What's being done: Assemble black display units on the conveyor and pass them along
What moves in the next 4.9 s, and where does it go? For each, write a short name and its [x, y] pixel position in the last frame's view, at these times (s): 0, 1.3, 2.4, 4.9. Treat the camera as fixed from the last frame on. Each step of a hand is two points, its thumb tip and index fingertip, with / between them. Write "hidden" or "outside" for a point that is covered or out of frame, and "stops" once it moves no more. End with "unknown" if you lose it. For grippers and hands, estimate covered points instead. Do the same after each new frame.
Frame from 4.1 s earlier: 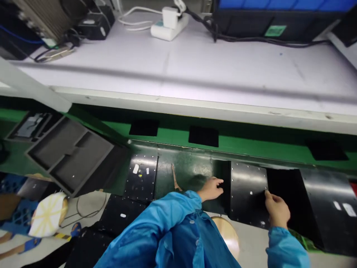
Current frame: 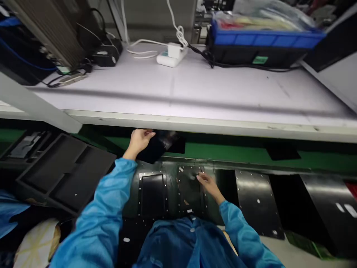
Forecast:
black fixture cover with white and yellow stickers: [153, 195] [153, 195] [153, 195] [190, 192]
glossy black display panel: [156, 147] [189, 188] [190, 189] hidden
left hand: [159, 138]/[154, 137] [182, 191]/[177, 191] [182, 202]/[177, 200] unknown

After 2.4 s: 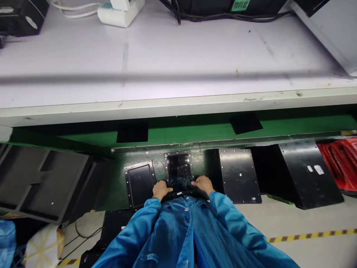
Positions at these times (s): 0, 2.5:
black fixture cover with white and yellow stickers: [141, 184] [178, 176]
right hand: [192, 182]/[195, 182] [191, 176]/[192, 176]

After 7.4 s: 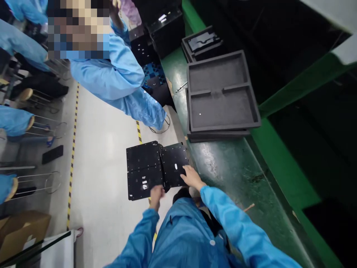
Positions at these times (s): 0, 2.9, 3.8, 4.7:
black fixture cover with one white sticker: [175, 165] [240, 208] [250, 228] [225, 180]
black slotted fixture base: hidden hidden [243, 223] [260, 250]
left hand: [161, 186]/[161, 188] [232, 207]/[229, 184] [239, 207]/[234, 208] [213, 157]/[211, 159]
right hand: [182, 174]/[183, 166] [248, 214]/[248, 210] [247, 203]/[254, 213] outside

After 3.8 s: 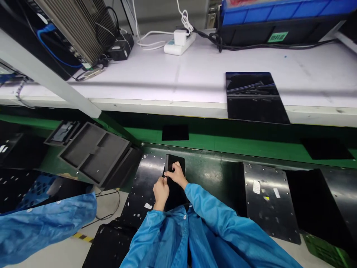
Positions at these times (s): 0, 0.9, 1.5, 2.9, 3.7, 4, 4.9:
black fixture cover with one white sticker: [173, 181] [150, 177] [151, 181] stops
black slotted fixture base: [178, 181] [201, 179] [198, 177] hidden [197, 176] [197, 176] [195, 181]
glossy black display panel: [175, 132] [175, 132] [175, 132] [212, 190] [201, 173] [200, 173] [200, 178]
left hand: [164, 179]/[166, 182] [133, 175]/[136, 177] [165, 138]/[151, 135] [188, 168]/[190, 169] [191, 179]/[186, 181] [188, 181]/[183, 184] [183, 197]/[179, 197]
right hand: [164, 172]/[172, 171] [216, 164]/[210, 168] [210, 169]/[211, 168] [210, 191]/[207, 185] [201, 179]/[202, 179] [206, 185]/[209, 183] [205, 198]/[210, 198]

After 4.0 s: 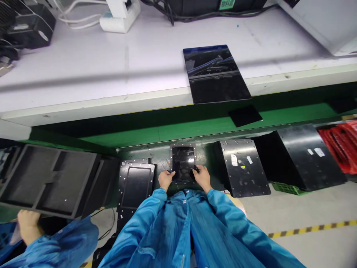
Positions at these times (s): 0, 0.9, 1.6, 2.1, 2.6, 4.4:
black fixture cover with one white sticker: [136, 187] [136, 187] [136, 187] [136, 187] [138, 184] [188, 172]
left hand: [176, 172]/[172, 177] [175, 188]/[171, 190] [172, 162]/[166, 160] [173, 154]/[167, 155] [160, 175]/[148, 167] unknown
right hand: [193, 170]/[195, 167] [195, 182]/[199, 181] [190, 160]/[195, 155] [188, 151]/[190, 148] [190, 150]/[193, 147] [199, 165]/[201, 163]

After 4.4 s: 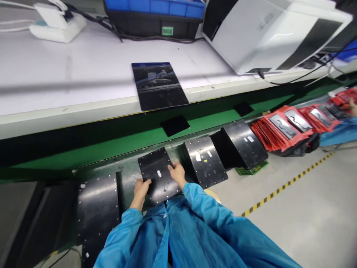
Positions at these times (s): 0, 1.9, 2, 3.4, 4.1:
black fixture cover with screws: [98, 208] [135, 185] [134, 186] [90, 196] [90, 196]
black slotted fixture base: hidden [141, 181] [140, 182] [160, 168] [158, 169]
glossy black display panel: [175, 125] [175, 125] [175, 125] [175, 125] [147, 137]
right hand: [169, 166]/[172, 164] [128, 181]/[136, 177] [128, 181]/[136, 177] [163, 155]/[165, 155] [169, 169]/[170, 167]

